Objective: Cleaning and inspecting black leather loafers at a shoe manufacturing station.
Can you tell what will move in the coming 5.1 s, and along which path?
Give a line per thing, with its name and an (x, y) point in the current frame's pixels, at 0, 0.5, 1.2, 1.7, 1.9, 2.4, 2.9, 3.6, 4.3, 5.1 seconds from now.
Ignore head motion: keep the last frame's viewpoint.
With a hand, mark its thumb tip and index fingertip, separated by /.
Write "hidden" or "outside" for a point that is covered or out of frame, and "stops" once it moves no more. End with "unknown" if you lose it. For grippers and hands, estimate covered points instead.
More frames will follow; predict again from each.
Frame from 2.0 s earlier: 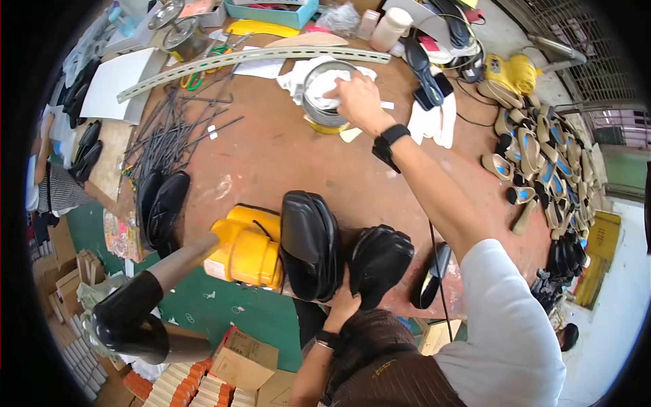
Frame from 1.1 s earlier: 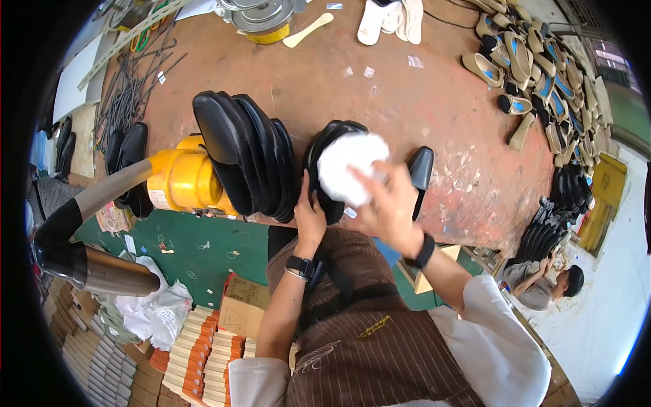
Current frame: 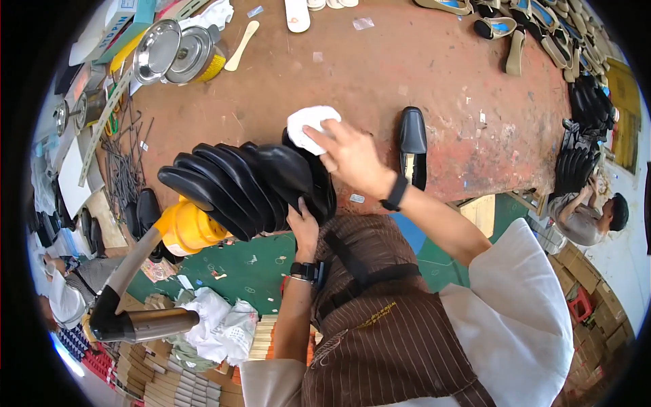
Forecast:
white wiping cloth: (310, 127) (306, 141) (417, 137) (346, 110) (307, 182) (406, 138) (402, 169) (462, 132) (354, 128) (311, 161)
stack of black loafers: (298, 178) (291, 182) (333, 150) (339, 160) (355, 149) (352, 152) (354, 144) (98, 118) (131, 187) (131, 187)
stack of black loafers: (226, 188) (226, 188) (226, 188) (226, 188) (226, 188) (226, 188) (226, 188) (226, 188) (243, 182) (245, 183)
left hand: (299, 198)/(296, 191) (320, 213)/(313, 201) (341, 194)/(297, 168) (345, 189)/(293, 160) (310, 194)/(272, 163) (347, 192)/(301, 149) (346, 179)/(303, 143) (117, 140)/(112, 152) (250, 225)/(251, 216) (261, 222)/(253, 200)
right hand: (327, 155)/(312, 134) (324, 154)/(313, 143) (420, 148)/(419, 133) (358, 133)/(350, 115) (322, 198)/(319, 195) (400, 167)/(403, 148) (416, 184)/(407, 167) (473, 132)/(470, 121) (368, 131)/(356, 109) (312, 163)/(306, 146)

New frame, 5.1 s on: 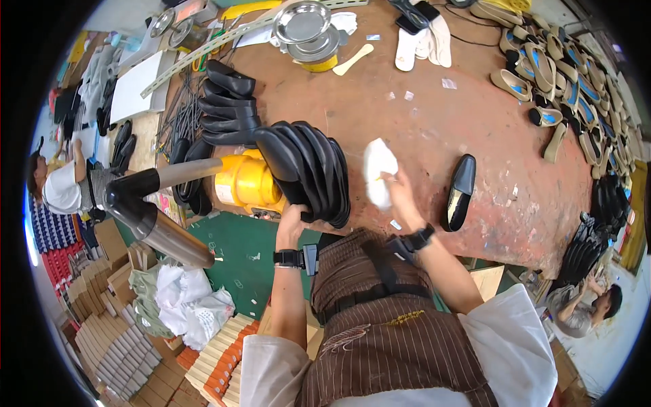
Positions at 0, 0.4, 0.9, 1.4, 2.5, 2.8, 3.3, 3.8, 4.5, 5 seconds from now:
white wiping cloth: (379, 173) (354, 189) (353, 191) (358, 186) (329, 326) (351, 281) (348, 336) (345, 187) (371, 264) (434, 299)
stack of black loafers: (305, 171) (292, 161) (304, 165) (313, 162) (284, 198) (293, 205) (285, 209) (324, 219) (335, 278) (370, 288)
left hand: (307, 209)/(307, 188) (298, 208)/(303, 191) (318, 197)/(316, 186) (318, 185)/(323, 178) (289, 237)/(291, 220) (299, 259)/(300, 241) (310, 227)/(311, 207) (319, 265)/(324, 243) (335, 303)/(293, 265) (348, 323)/(318, 275)
right hand: (380, 174)/(379, 159) (358, 191)/(348, 174) (356, 191)/(348, 182) (361, 186)/(358, 183) (362, 324)/(338, 330) (372, 297)/(355, 288) (385, 329)/(360, 337) (400, 214)/(358, 201) (404, 278)/(377, 273) (464, 294)/(437, 300)

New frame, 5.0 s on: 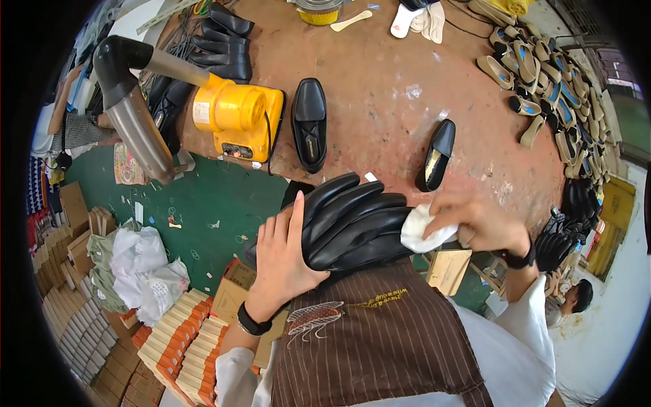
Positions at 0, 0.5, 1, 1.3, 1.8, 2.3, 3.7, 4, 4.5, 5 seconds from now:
white wiping cloth: (424, 229) (366, 239) (355, 210) (286, 257) (376, 249) (453, 228) (394, 131) (384, 216) (387, 199) (381, 87)
stack of black loafers: (346, 226) (321, 249) (328, 251) (341, 264) (324, 243) (363, 234) (93, 178) (129, 88) (170, 72) (170, 72)
left hand: (318, 266)/(292, 192) (296, 228)/(307, 188) (267, 198)/(321, 209) (276, 182)/(322, 217) (308, 208)/(327, 208) (344, 280)/(317, 203) (147, 191)/(152, 189) (157, 127)/(153, 124) (320, 157)/(304, 150) (314, 154)/(301, 136)
right hand: (457, 226)/(429, 228) (404, 233)/(376, 247) (391, 212)/(363, 216) (319, 248)/(297, 258) (421, 246)/(388, 256) (473, 235)/(454, 230) (396, 126)/(394, 115) (389, 210)/(388, 202) (392, 196)/(391, 188) (399, 119)/(383, 91)

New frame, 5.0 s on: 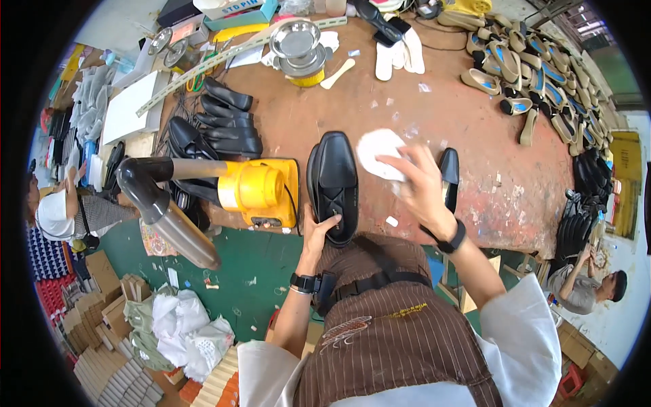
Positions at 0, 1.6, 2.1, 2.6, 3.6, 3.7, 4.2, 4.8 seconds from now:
white wiping cloth: (381, 154) (325, 304) (311, 271) (329, 156) hidden hidden (295, 35) (295, 35)
nested pair of black loafers: (334, 186) (296, 229) (298, 218) (303, 269) (154, 147) hidden hidden hidden
left hand: (336, 216)/(321, 201) (300, 262)/(311, 244) (310, 254)/(329, 232) (307, 289)/(326, 272) (159, 174)/(154, 165) (176, 164)/(168, 149) (185, 207)/(174, 205) (318, 273)/(323, 259)
right hand: (403, 177)/(384, 158) (364, 293)/(341, 311) (349, 269)/(330, 279) (350, 164)/(327, 166) (419, 240)/(416, 230) (402, 276)/(398, 265) (367, 339)/(367, 329) (366, 348)/(367, 341)

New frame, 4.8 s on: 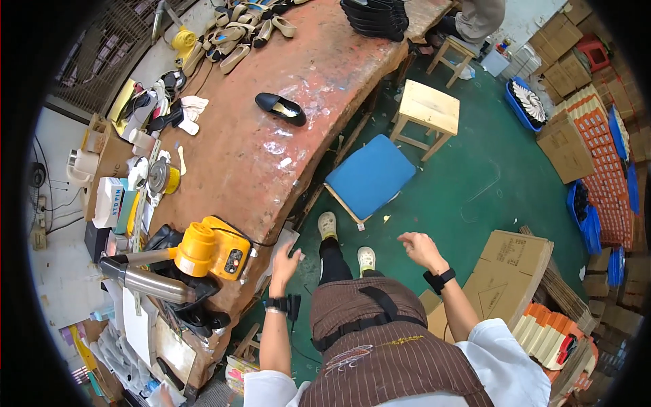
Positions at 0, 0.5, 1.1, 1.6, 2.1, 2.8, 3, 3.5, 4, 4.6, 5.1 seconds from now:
single black loafer: (281, 108) (281, 108) (212, 165) (163, 224) stops
stack of black loafers: (384, 6) (384, 6) (384, 6) (384, 6) (384, 6) (384, 6) (384, 6) (384, 6) (384, 6) (382, 7) (334, 33)
bunch of stacked black loafers: (374, 18) (374, 18) (374, 18) (374, 18) (374, 18) (374, 18) (374, 18) (374, 18) (374, 18) (363, 20) (311, 52)
left hand: (300, 251)/(293, 240) (318, 136)/(303, 119) (225, 160)/(224, 164) (235, 175)/(214, 175) (284, 195)/(263, 180) (276, 195)/(266, 178) (280, 198)/(268, 178) (278, 208)/(267, 185) (294, 98)/(291, 111) (383, 36)/(382, 43) (328, 67)/(318, 76)
right hand: (408, 244)/(403, 240) (401, 244)/(398, 239) (380, 192)/(376, 190) (369, 185)/(364, 183) (398, 233)/(394, 230) (389, 244)/(388, 239) (386, 224)/(384, 219) (387, 180)/(387, 177) (428, 22)/(428, 30) (397, 15)/(392, 19) (355, 45)/(351, 48)

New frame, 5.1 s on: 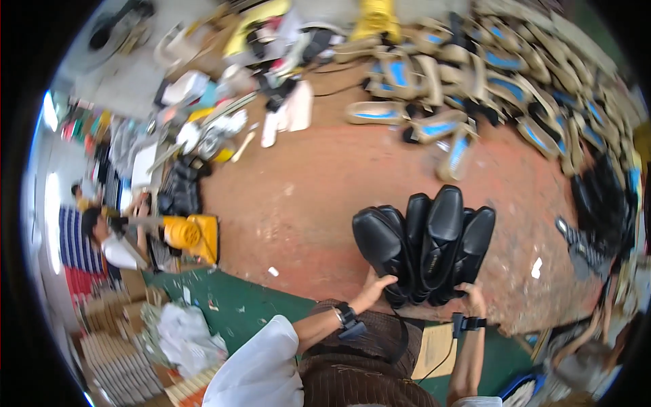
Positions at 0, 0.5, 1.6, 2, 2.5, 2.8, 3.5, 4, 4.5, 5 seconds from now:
stack of black loafers: (468, 252) (267, 235) (223, 285) (195, 308) (185, 299) (181, 293) (172, 292) (169, 293) (170, 298) (175, 302)
bunch of stacked black loafers: (410, 246) (228, 232) (214, 231) stops
left hand: (395, 278)/(390, 260) (225, 251)/(231, 244) (213, 306)/(233, 285) (191, 324)/(194, 305) (173, 303)/(182, 293) (172, 298)/(179, 287) (165, 303)/(170, 290) (164, 308)/(168, 296) (166, 318)/(171, 307) (173, 318)/(187, 313)
right hand: (459, 284)/(457, 276) (281, 267)/(288, 253) (240, 324)/(237, 298) (211, 327)/(217, 308) (203, 309)/(205, 305) (197, 304)/(199, 300) (187, 300)/(189, 296) (182, 302)/(190, 297) (181, 306)/(192, 299) (187, 320)/(192, 316)

